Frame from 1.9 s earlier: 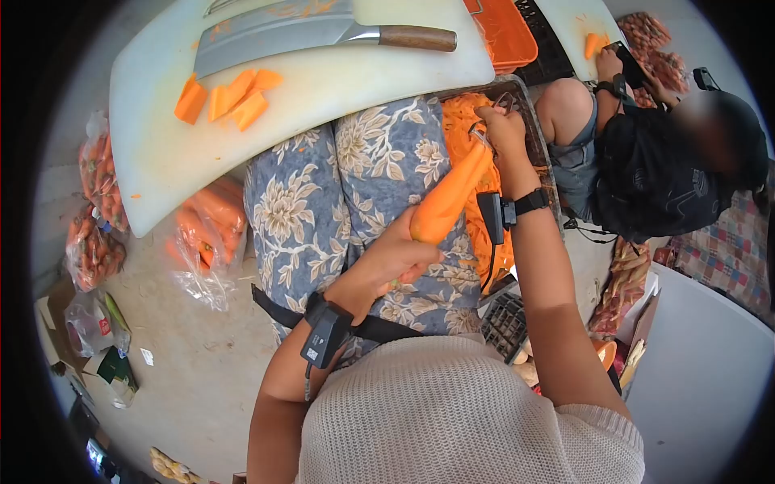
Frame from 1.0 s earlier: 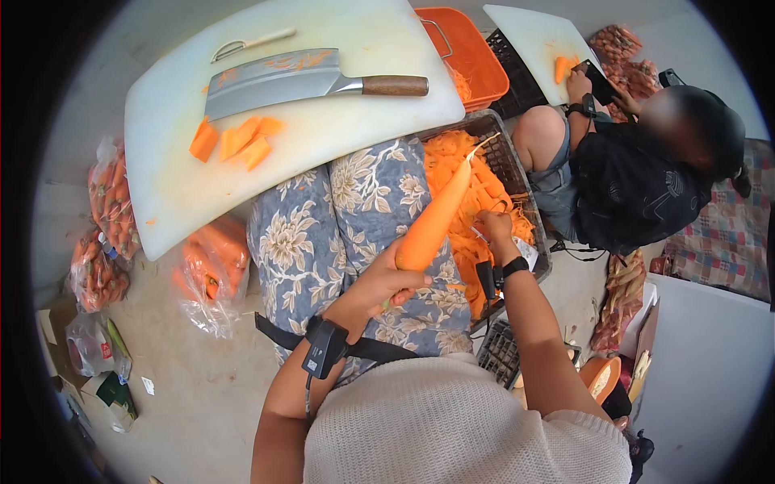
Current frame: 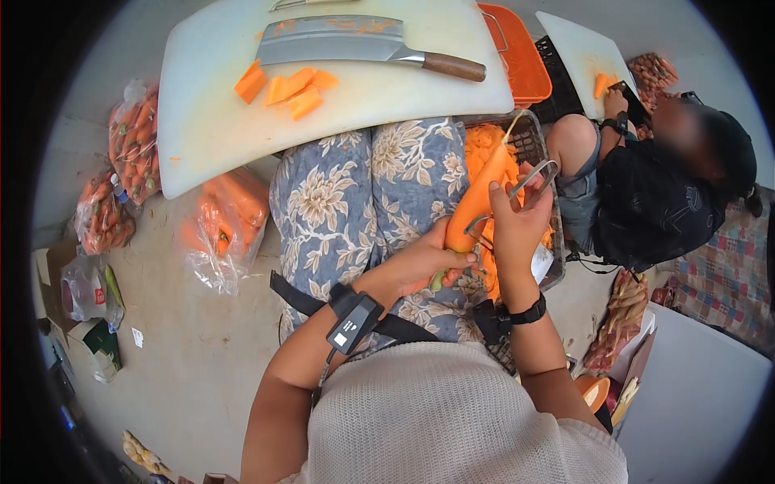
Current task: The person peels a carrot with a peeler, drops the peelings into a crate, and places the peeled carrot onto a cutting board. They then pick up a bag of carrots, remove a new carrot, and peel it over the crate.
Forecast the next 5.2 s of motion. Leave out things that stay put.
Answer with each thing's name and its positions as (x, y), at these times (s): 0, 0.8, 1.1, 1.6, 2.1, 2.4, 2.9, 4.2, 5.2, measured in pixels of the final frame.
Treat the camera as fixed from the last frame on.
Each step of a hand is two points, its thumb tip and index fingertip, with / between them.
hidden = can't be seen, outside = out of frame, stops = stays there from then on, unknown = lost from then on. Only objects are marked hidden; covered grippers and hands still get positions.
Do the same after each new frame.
large whole carrot: (478, 200) (473, 203) (472, 203) (472, 213) (476, 217) (478, 215) (483, 212) (472, 207) (480, 213)
metal loop peeler: (515, 194) (485, 180) (484, 179) (496, 158) (510, 154) (512, 151) (530, 181) (495, 178) (513, 164)
right hand: (495, 186)/(523, 177) (468, 173)/(502, 153) (468, 173)/(497, 155) (482, 152)/(499, 152) (497, 146)/(510, 149) (502, 145)/(508, 153) (531, 166)/(531, 170) (480, 170)/(507, 161) (507, 151)/(514, 159)

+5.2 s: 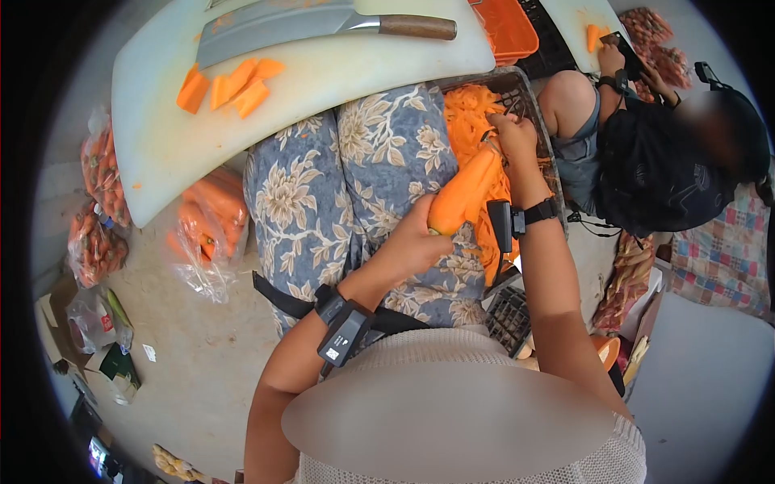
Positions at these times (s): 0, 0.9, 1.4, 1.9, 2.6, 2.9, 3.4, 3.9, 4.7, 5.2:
large whole carrot: (465, 190) (463, 185) (452, 180) (446, 184) (446, 185) (461, 185) (463, 183) (455, 183) (452, 192) (459, 194)
metal loop peeler: (500, 128) (521, 167) (483, 173) (480, 135) (492, 113) (522, 129) (538, 166) (463, 161) (473, 134) (495, 125)
right hand: (492, 114)/(500, 123) (511, 157)/(522, 158) (459, 166)/(507, 139) (464, 126)/(488, 117) (479, 106)/(493, 109) (502, 125)/(516, 130) (513, 154)/(545, 149) (441, 159)/(474, 145) (449, 132)/(480, 118) (481, 110)/(491, 116)

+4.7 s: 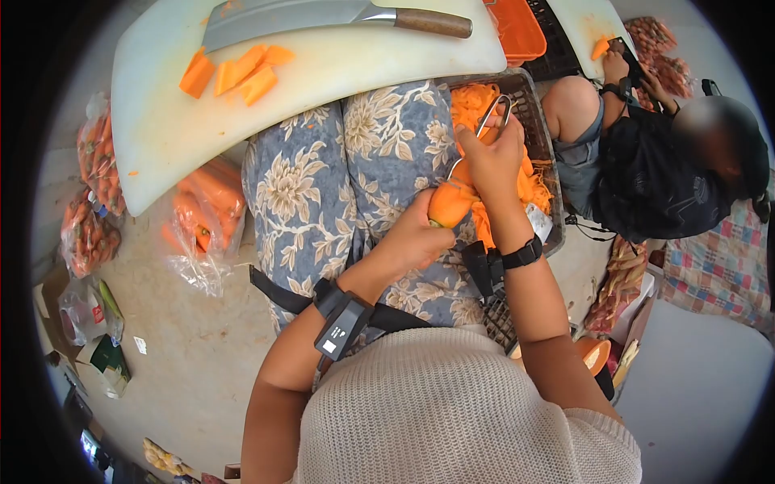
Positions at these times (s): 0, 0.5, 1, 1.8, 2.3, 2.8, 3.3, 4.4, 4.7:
large whole carrot: (459, 190) (465, 193) (469, 191) (466, 183) (455, 184) (457, 191) (468, 188) (475, 188) (467, 191)
metal loop peeler: (482, 133) (500, 125) (503, 131) (518, 164) (481, 154) (499, 125) (507, 129) (520, 181) (491, 164)
right hand: (458, 130)/(489, 118) (487, 110)/(497, 117) (496, 110)/(500, 117) (504, 151)/(535, 146) (463, 146)/(500, 126) (484, 115)/(505, 115) (498, 109)/(504, 117) (510, 171)/(537, 165) (476, 160)/(507, 147)

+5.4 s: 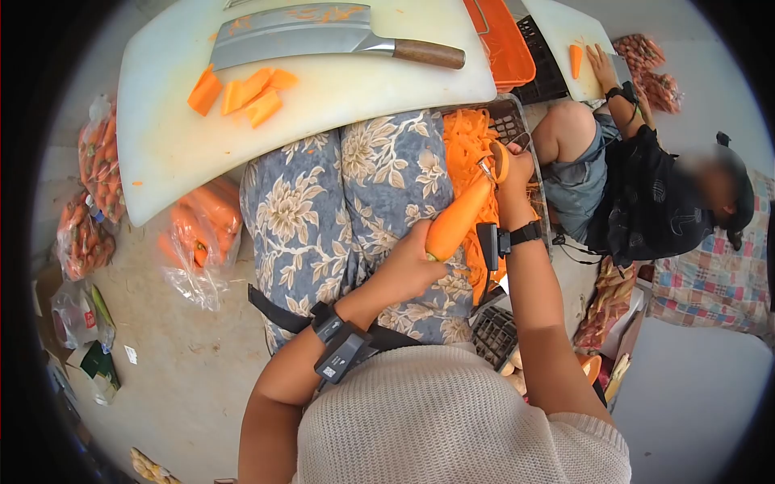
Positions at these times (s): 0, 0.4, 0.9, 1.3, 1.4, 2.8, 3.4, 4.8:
metal loop peeler: (494, 162) (499, 162) (502, 208) (527, 203) (521, 201) (484, 152) (507, 166) (532, 166)
left hand: (443, 268)/(441, 228) (442, 273)/(440, 231) (451, 270)/(441, 237) (456, 271)/(446, 228) (455, 280)/(451, 232) (453, 260)/(446, 223) (445, 268)/(441, 226) (448, 267)/(444, 227)
right hand: (491, 142)/(501, 148) (499, 146)/(509, 151) (502, 194)/(513, 195) (515, 195)/(533, 190) (494, 202)/(521, 191) (470, 144)/(485, 146) (505, 162)/(514, 168) (520, 157)/(536, 166)

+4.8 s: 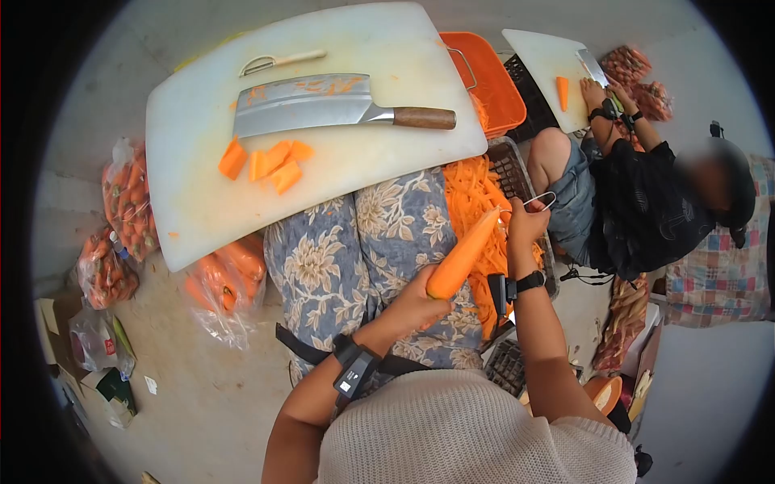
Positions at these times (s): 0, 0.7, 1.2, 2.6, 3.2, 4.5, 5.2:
large whole carrot: (461, 258) (456, 258) (447, 251) (459, 259) stops
metal loop peeler: (528, 206) (464, 245) (456, 224) (482, 209) (519, 233) (485, 204) (498, 247)
right hand: (516, 198)/(532, 204) (447, 247)/(480, 227) (439, 226)/(463, 212) (477, 188)/(478, 192) (507, 225)/(520, 225) (475, 192)/(487, 196) (495, 235)/(504, 234)

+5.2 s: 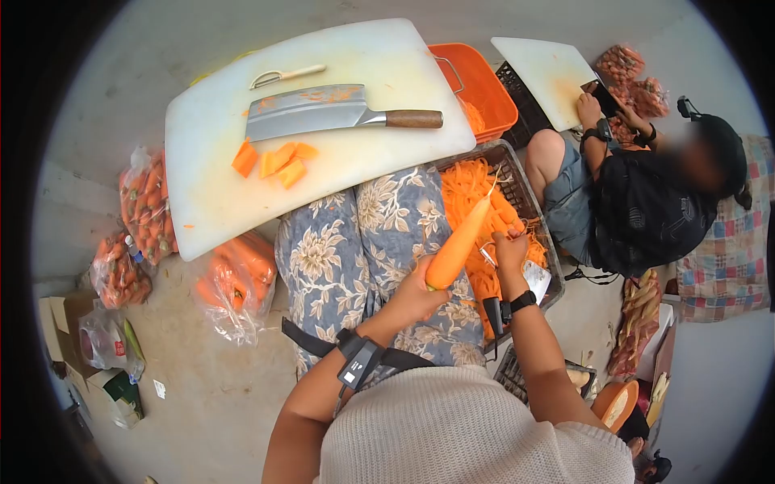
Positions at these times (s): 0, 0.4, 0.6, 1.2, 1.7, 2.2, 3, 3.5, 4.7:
metal loop peeler: (499, 246) (461, 233) (460, 228) (481, 194) (485, 207) (482, 208) (460, 227) (456, 215) (489, 208)
left hand: (449, 295)/(444, 260) (450, 294)/(444, 258) (451, 288)/(443, 253) (450, 289)/(445, 255) (448, 295)/(446, 258) (450, 296)/(445, 260) (460, 296)/(457, 276) (456, 285)/(452, 273) (455, 300)/(449, 280)
right hand: (495, 234)/(504, 233) (446, 236)/(473, 219) (444, 230)/(469, 216) (465, 189)/(485, 187) (473, 193)/(482, 196) (475, 190)/(477, 191) (445, 231)/(471, 213) (442, 217)/(464, 202) (486, 195)/(485, 199)

